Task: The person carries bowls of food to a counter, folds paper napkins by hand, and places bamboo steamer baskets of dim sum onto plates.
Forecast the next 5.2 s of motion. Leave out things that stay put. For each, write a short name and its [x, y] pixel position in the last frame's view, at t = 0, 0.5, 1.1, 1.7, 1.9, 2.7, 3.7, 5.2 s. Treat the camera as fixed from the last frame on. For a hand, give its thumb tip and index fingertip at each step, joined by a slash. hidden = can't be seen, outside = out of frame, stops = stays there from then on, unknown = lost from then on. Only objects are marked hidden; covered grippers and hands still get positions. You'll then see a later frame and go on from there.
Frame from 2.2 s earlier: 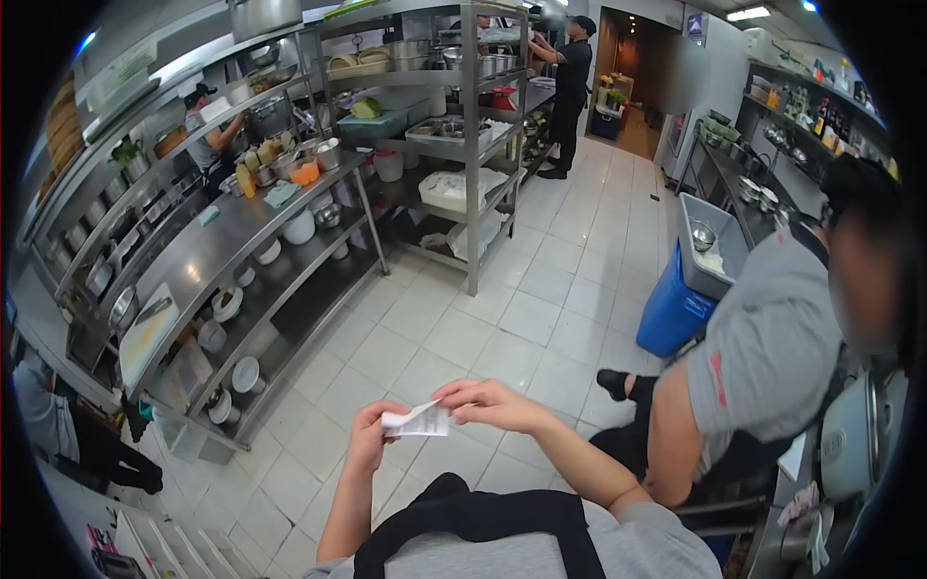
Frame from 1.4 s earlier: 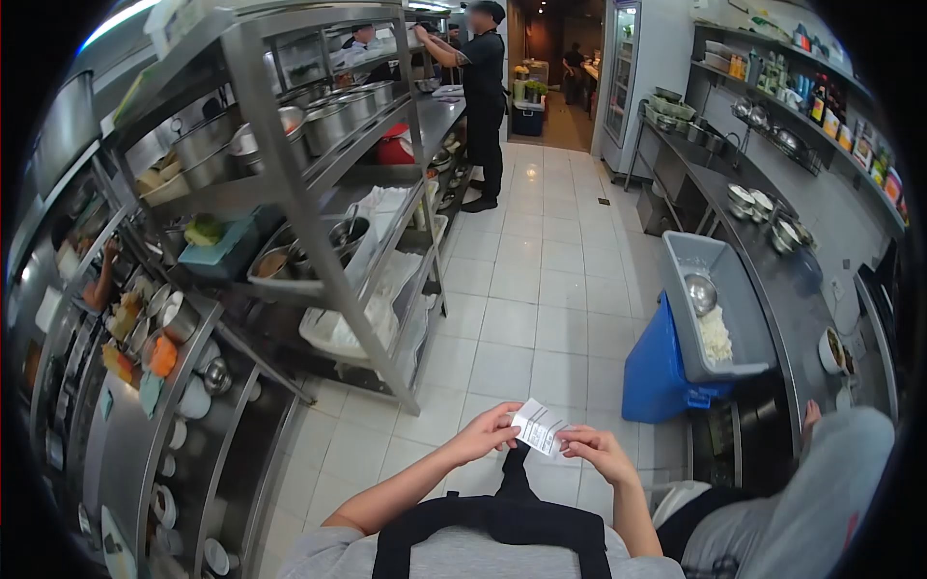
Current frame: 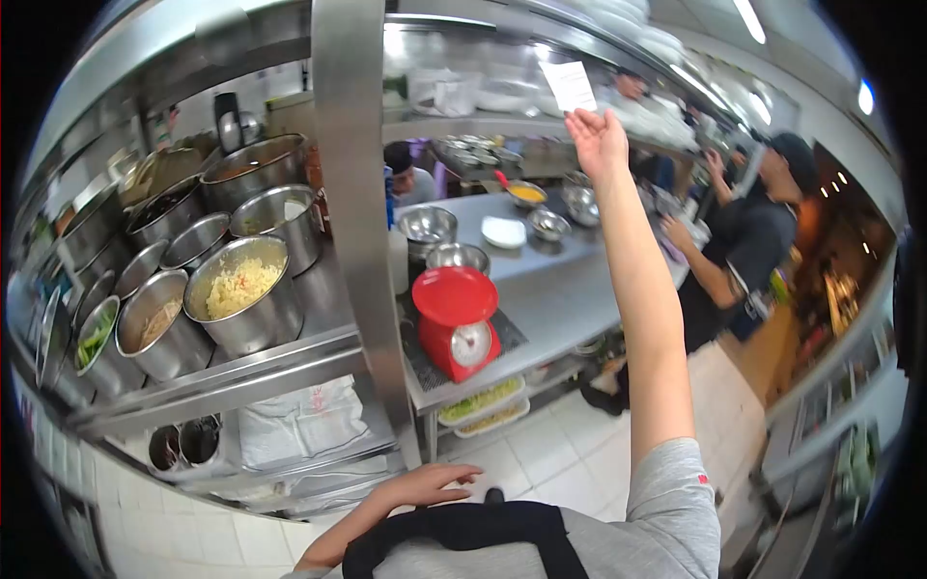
left hand: [467, 491]/[480, 467] [450, 489]/[436, 469] outside outside unknown
right hand: [610, 105]/[580, 107] [548, 47]/[534, 39] outside outside unknown

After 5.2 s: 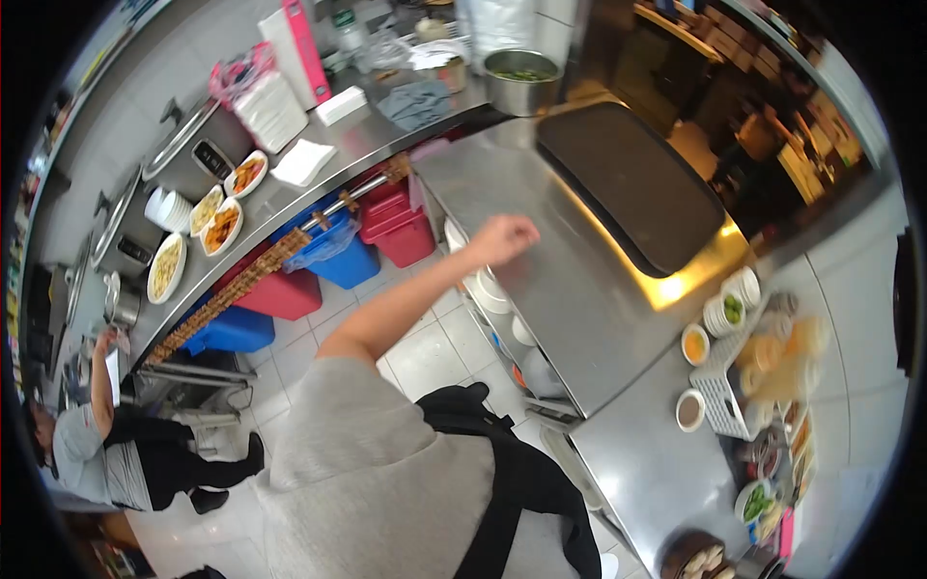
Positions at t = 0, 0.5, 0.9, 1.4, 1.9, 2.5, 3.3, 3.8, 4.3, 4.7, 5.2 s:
round white plate: [608, 566] [594, 425] [611, 413] [617, 412] [619, 399] stops
blue-gray cloth: [416, 103] [419, 98] [418, 96] [521, 402] [608, 568] outside outside [694, 543] outside outside outside
bamboo steamer with four siomai: [695, 557] [695, 557] [695, 557] [695, 557] [695, 557] [695, 564] [678, 529] [671, 517] [673, 506] stops
bamboo steamer with three dumplings: outside outside outside outside outside outside outside outside outside outside [688, 558]
left hand: [532, 235]/[533, 232] [424, 114]/[429, 105] [403, 75]/[396, 75] [559, 327]/[551, 320] [637, 548]/[639, 544] [698, 556]/[712, 536] [690, 525]/[703, 509] [694, 498]/[734, 468] [727, 569]/[738, 554] [717, 575]/[729, 558] [713, 549]/[726, 545]
right hand: [604, 578]/[621, 578] [620, 447]/[646, 446] [635, 443]/[653, 445] [641, 441]/[669, 438] [628, 553]/[624, 543] [667, 574]/[676, 574] [678, 575]/[688, 567] [714, 499]/[714, 487] outside outside outside

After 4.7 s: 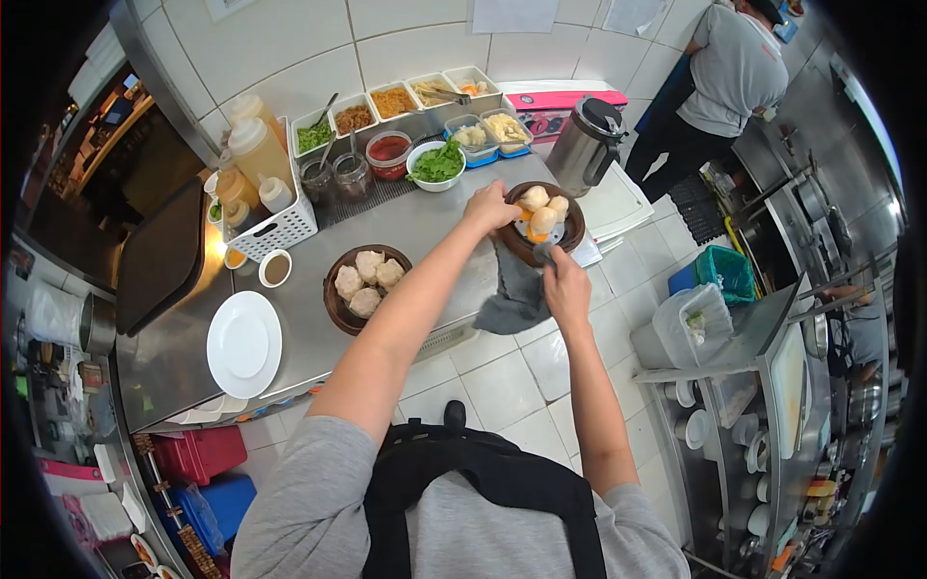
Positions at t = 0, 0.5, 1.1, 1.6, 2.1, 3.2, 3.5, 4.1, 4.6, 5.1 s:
blue-gray cloth: [517, 294] [539, 290] [531, 207] [553, 255] [513, 293] [146, 401] [152, 355] stops
bamboo steamer with three dumplings: [542, 220] [491, 250] [490, 250] [493, 251] [478, 244] [463, 231] stops
small squeeze bottle of oil: [275, 195] [275, 195] [275, 195] [275, 195] [275, 195] [279, 193] [265, 184] [388, 320] [404, 277] [372, 274]
left hand: [518, 210]/[503, 194] [464, 224]/[475, 202] [466, 211]/[458, 178] [510, 216]/[516, 211] [463, 208]/[456, 205] [149, 400]/[135, 376] [173, 362]/[145, 349] [174, 359]/[153, 351] stops
right hand: [547, 262]/[550, 247] [541, 227]/[534, 217] [503, 183]/[491, 175] [541, 269]/[557, 250] [501, 297]/[535, 278] [270, 203]/[290, 169] [253, 187]/[275, 159] [371, 340]/[392, 312] [389, 300]/[412, 268] [357, 299]/[373, 258]

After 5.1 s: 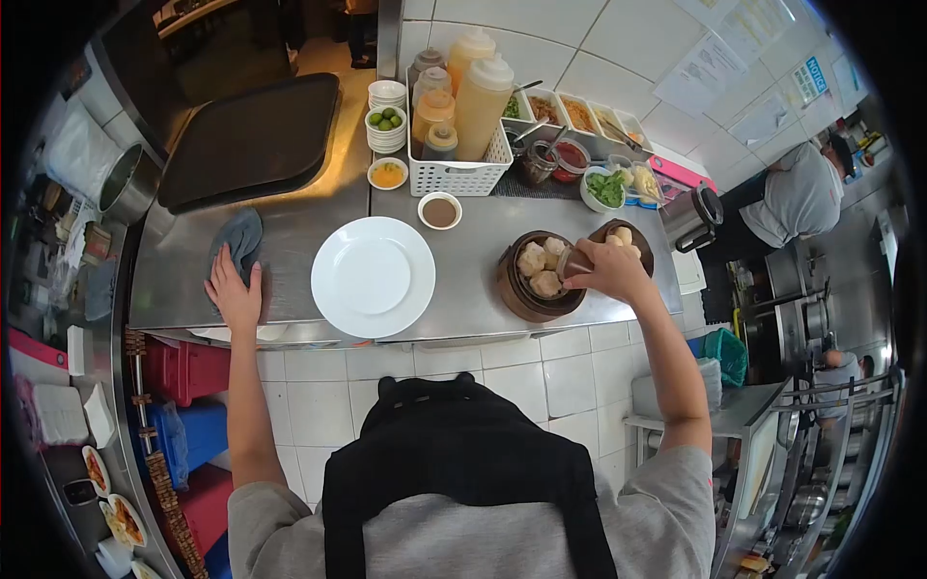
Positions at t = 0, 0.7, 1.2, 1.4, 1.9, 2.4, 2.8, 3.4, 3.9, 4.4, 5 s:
bamboo steamer with four siomai: [540, 274] [540, 274] [540, 274] [540, 274] [540, 274] [543, 274] [410, 261] [375, 282] stops
bamboo steamer with three dumplings: [621, 249] [621, 249] [621, 249] [621, 249] [621, 249] [621, 249] [621, 249] [620, 256] [605, 256] [364, 246] [371, 249]
small squeeze bottle of oil: [582, 265] [653, 265] [660, 256] [664, 251] [486, 140] stops
right hand: [571, 281]/[587, 252] [641, 273]/[657, 261] [648, 263]/[666, 248] [643, 235]/[657, 223] [470, 144]/[498, 117] [559, 318]/[574, 273] [447, 304]/[460, 238] [614, 278]/[661, 238] [612, 296]/[642, 246] [405, 294]/[412, 194] [391, 303]/[399, 205]

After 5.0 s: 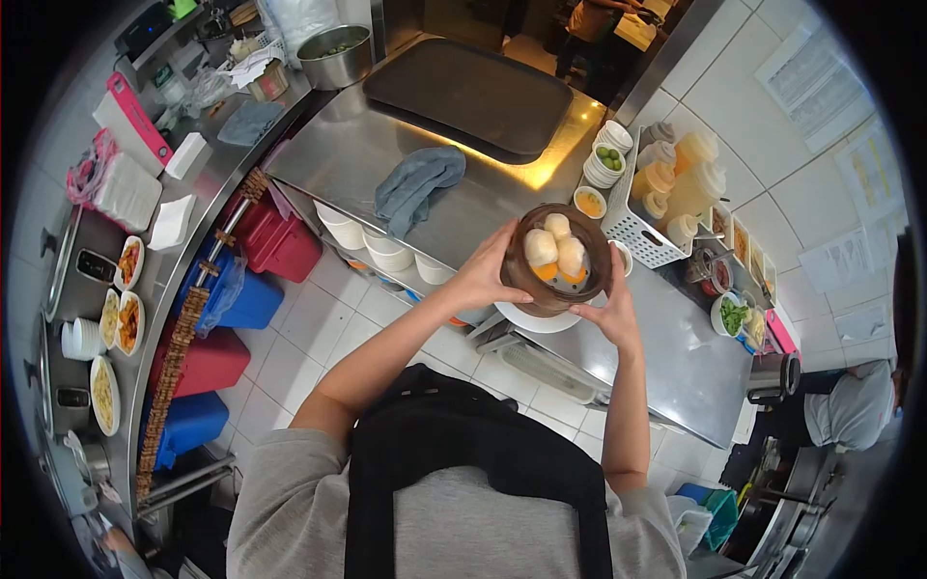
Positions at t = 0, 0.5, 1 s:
bamboo steamer with four siomai: [543, 295] [534, 278] [524, 271]
left hand: [528, 296]/[516, 214] [515, 279]/[508, 222] [504, 257]/[510, 223]
right hand: [566, 308]/[613, 238] [589, 295]/[601, 272] [607, 281]/[593, 263]

